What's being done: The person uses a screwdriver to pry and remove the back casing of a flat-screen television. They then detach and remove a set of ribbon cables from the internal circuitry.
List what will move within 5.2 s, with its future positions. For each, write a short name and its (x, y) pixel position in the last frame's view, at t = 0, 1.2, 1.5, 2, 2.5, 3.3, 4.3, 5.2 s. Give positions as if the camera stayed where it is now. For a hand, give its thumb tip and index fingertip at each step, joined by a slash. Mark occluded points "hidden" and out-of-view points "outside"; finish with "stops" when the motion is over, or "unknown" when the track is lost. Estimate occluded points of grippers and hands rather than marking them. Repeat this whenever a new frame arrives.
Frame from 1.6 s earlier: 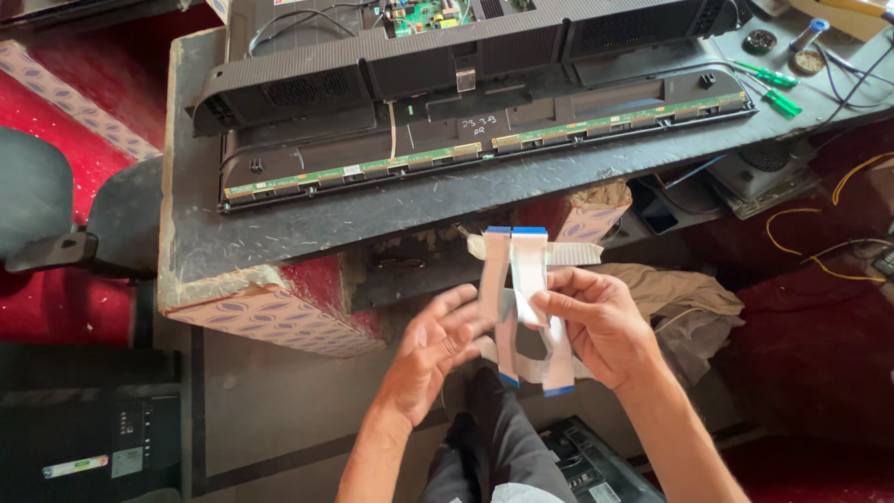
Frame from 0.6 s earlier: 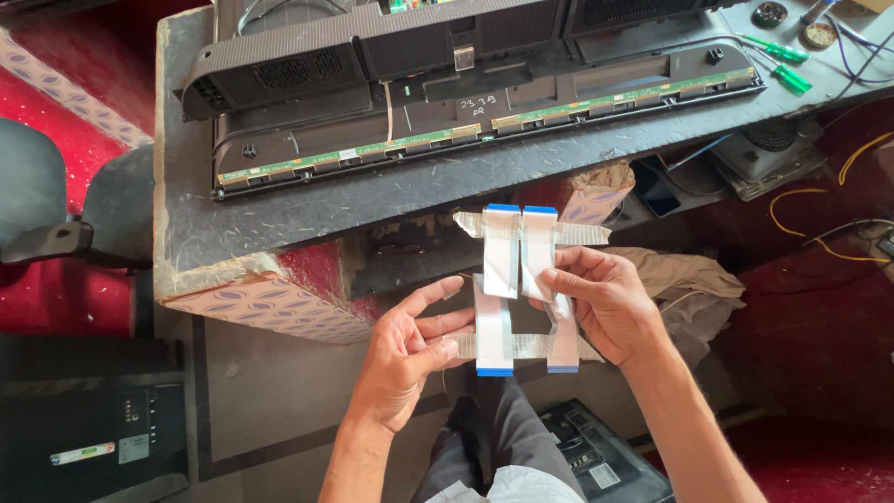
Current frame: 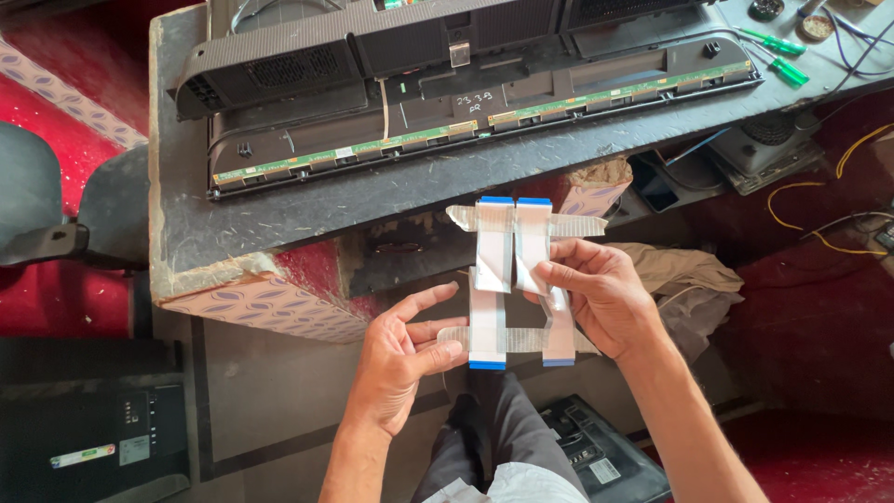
taped pair of white ribbon cables with blue ends: (515, 281) (510, 290) (498, 302) (475, 264) (460, 112) (458, 55) (460, 53) (444, 47)
left hand: (461, 348)/(454, 288) (464, 338)/(460, 284) (463, 285)/(452, 249) (410, 205)/(441, 204) (439, 135)/(439, 116) (435, 74)/(433, 66) outside (444, 85)/(441, 73)
right hand: (546, 265)/(543, 259) (537, 274)/(528, 265) (525, 291)/(516, 280) (502, 246)/(494, 240) (481, 95)/(479, 92) (478, 39)/(475, 39) (483, 47)/(482, 33) (478, 69)/(485, 39)

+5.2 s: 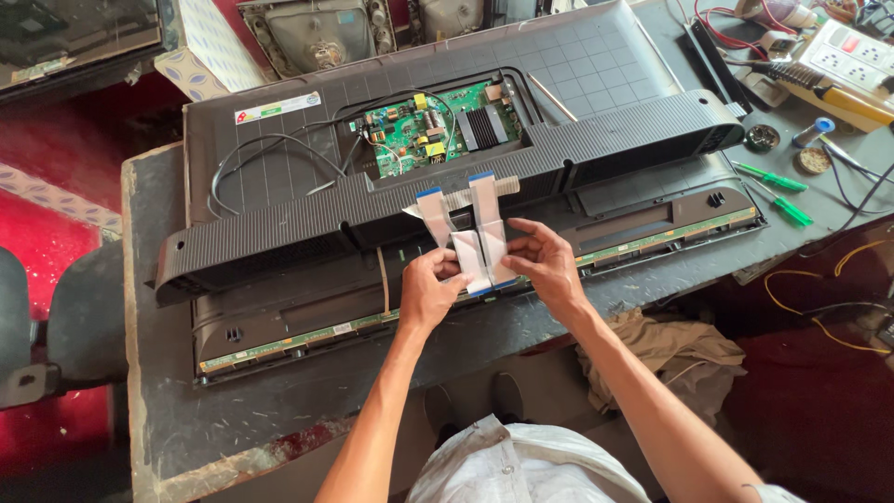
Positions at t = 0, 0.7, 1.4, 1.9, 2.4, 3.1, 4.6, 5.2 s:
taped pair of white ribbon cables with blue ends: (468, 235) (457, 234) (463, 235) (478, 223) (475, 253) (480, 261) (482, 235) (491, 228)
left hand: (471, 277)/(466, 261) (481, 293)/(472, 274) (474, 290)/(471, 278) (467, 296)/(462, 268) (446, 269)/(455, 264) (439, 266)/(446, 298) (466, 284)/(467, 268) (479, 285)/(482, 269)
right hand: (504, 260)/(509, 222) (504, 269)/(505, 257) (506, 305)/(498, 266) (449, 279)/(447, 240) (468, 270)/(462, 259) (503, 291)/(468, 274) (468, 286)/(493, 256) (497, 282)/(497, 271)

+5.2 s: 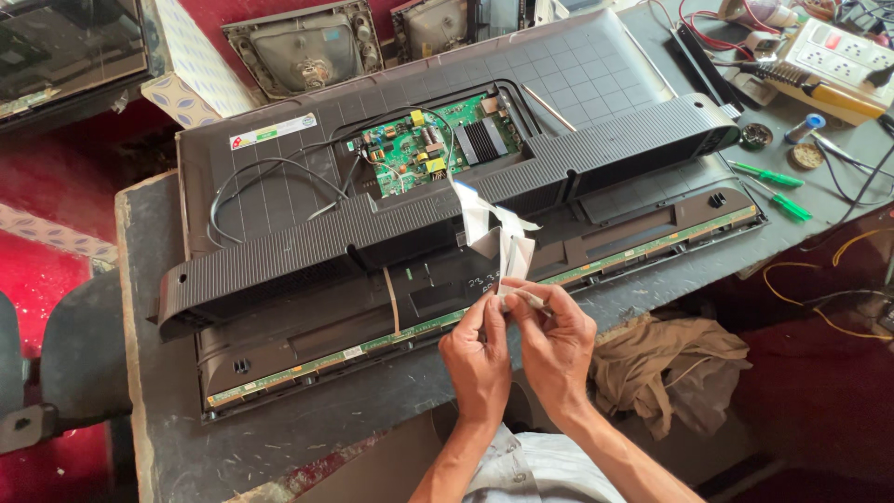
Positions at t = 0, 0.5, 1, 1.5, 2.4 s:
taped pair of white ribbon cables with blue ends: (501, 243) (496, 245) (486, 251) (481, 253) (452, 279)
left hand: (494, 301)/(495, 285) (494, 304)/(495, 293) (488, 306)/(489, 297) (481, 305)/(483, 296) (456, 301)/(480, 299)
right hand: (511, 297)/(510, 286) (512, 296)/(513, 295) (508, 295)/(508, 293) (505, 297)/(502, 293) (500, 322)/(490, 310)

